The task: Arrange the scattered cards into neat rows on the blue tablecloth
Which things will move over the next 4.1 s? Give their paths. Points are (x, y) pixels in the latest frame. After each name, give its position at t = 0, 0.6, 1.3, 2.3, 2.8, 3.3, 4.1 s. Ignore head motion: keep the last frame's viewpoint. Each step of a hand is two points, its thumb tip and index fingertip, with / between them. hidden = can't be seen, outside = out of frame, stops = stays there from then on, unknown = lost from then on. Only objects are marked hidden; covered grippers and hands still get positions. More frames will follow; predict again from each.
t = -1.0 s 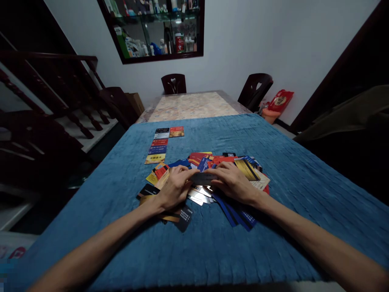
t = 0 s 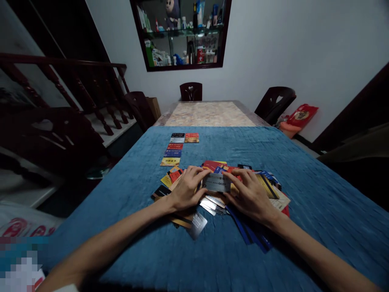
silver card: (216, 182) (209, 178) (187, 148) (176, 137) stops
left hand: (205, 188)/(213, 171) (201, 186)/(208, 170) (180, 156)/(186, 146) (172, 142)/(175, 139) stops
right hand: (227, 188)/(222, 172) (221, 188)/(217, 171) (196, 158)/(195, 147) (183, 141)/(182, 139) (182, 142)/(182, 142) (182, 142)/(182, 142) (194, 142)/(191, 141)

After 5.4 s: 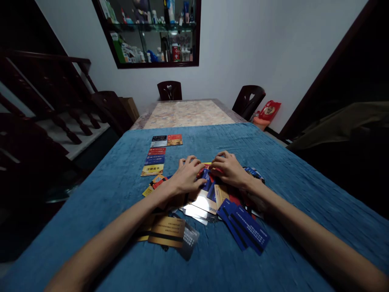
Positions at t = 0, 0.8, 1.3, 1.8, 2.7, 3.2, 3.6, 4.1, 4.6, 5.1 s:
blue card with white text: (207, 178) (201, 175) (201, 172) (201, 170) (200, 168) (200, 167) (200, 166) (199, 166) (198, 164) (188, 164)
left hand: (205, 180)/(206, 169) (196, 175)/(199, 174) (198, 178)/(195, 174) (195, 174)/(194, 176) (188, 168)/(196, 166) (188, 167)/(193, 165) (187, 166)/(193, 164) (187, 166)/(194, 162) (188, 168)/(193, 160) (178, 170)/(185, 157)
right hand: (211, 171)/(208, 170) (205, 176)/(201, 171) (206, 176)/(202, 170) (207, 172)/(202, 169) (209, 167)/(202, 163) (208, 171)/(203, 162) (207, 171)/(201, 161) (208, 170)/(202, 160) (208, 169)/(202, 158) (196, 169)/(194, 157)

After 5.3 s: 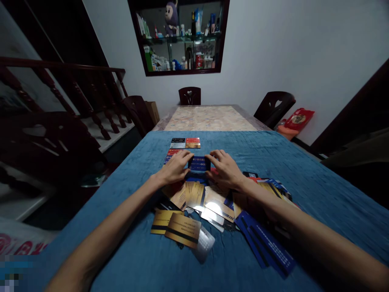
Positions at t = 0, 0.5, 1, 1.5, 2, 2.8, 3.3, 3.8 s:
blue card with white text: (199, 164) (180, 157) (172, 159) stops
left hand: (188, 169)/(196, 157) (171, 163)/(178, 154) (165, 164)/(171, 159) (166, 165)/(171, 160) (167, 164)/(172, 160) (168, 162)/(171, 158) (173, 161)/(175, 158) (194, 189)/(197, 183)
right hand: (207, 170)/(204, 157) (187, 163)/(185, 152) (179, 164)/(179, 156) (180, 164)/(180, 159) (181, 164)/(180, 160) (187, 165)/(184, 160) (199, 174)/(195, 169) (202, 186)/(196, 181)

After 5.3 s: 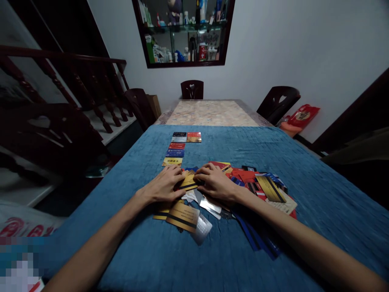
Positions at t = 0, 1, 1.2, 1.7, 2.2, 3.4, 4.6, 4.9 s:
gold card with black stripe: (189, 182) (190, 178) (189, 178) (189, 176) (190, 175) (195, 168) (194, 138) (194, 138)
left hand: (185, 192)/(187, 183) (179, 178)/(185, 178) (179, 178)/(185, 177) (179, 177)/(187, 173) (180, 176)/(186, 171) (185, 173)/(191, 160) (186, 142)/(191, 138) (187, 142)/(191, 139)
right hand: (198, 188)/(193, 180) (201, 175)/(194, 174) (202, 175)/(193, 172) (202, 175)/(194, 172) (200, 178)/(195, 169) (205, 173)/(201, 162) (199, 144)/(199, 137) (200, 143)/(199, 138)

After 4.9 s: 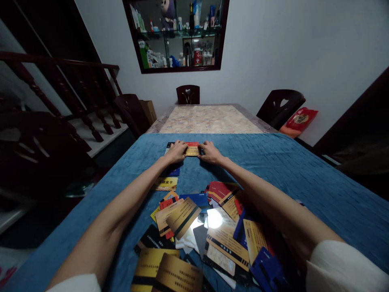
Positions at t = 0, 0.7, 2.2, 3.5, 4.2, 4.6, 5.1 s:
bronze-gold card: (231, 204) (231, 204) (231, 204) (231, 204) (220, 204) stops
left hand: (183, 155)/(189, 151) (184, 156)/(187, 152) (200, 176)/(205, 169) (212, 199)/(213, 195) (209, 198)/(213, 194) (210, 200)/(211, 198) (207, 201)/(210, 196)
right hand: (199, 156)/(198, 149) (198, 155)/(198, 152) (213, 171)/(209, 167) (224, 195)/(219, 188) (218, 192)/(217, 187) stops

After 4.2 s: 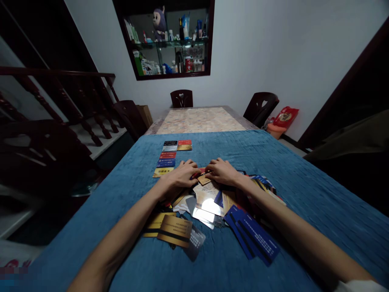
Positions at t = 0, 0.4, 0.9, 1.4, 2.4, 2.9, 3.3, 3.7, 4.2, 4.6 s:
bronze-gold card: (204, 179) (204, 179) (204, 180) (206, 178) (205, 173) (206, 170) (206, 167) (208, 163) (210, 165) (208, 167)
left hand: (198, 180)/(202, 177) (199, 181)/(200, 180) (197, 182)/(199, 179) (203, 184)/(201, 183) (197, 171)/(195, 178) (196, 170)/(195, 176) (195, 171)/(197, 177) (196, 172)/(198, 175) (198, 164)/(202, 163) (198, 167)/(200, 167)
right hand: (206, 176)/(206, 173) (207, 177)/(206, 174) (206, 176)/(206, 174) (208, 179)/(205, 176) (215, 177)/(211, 174) (214, 171)/(214, 173) (214, 166)/(213, 167) (211, 159)/(209, 159) (208, 162)/(204, 162) (205, 166)/(203, 166)

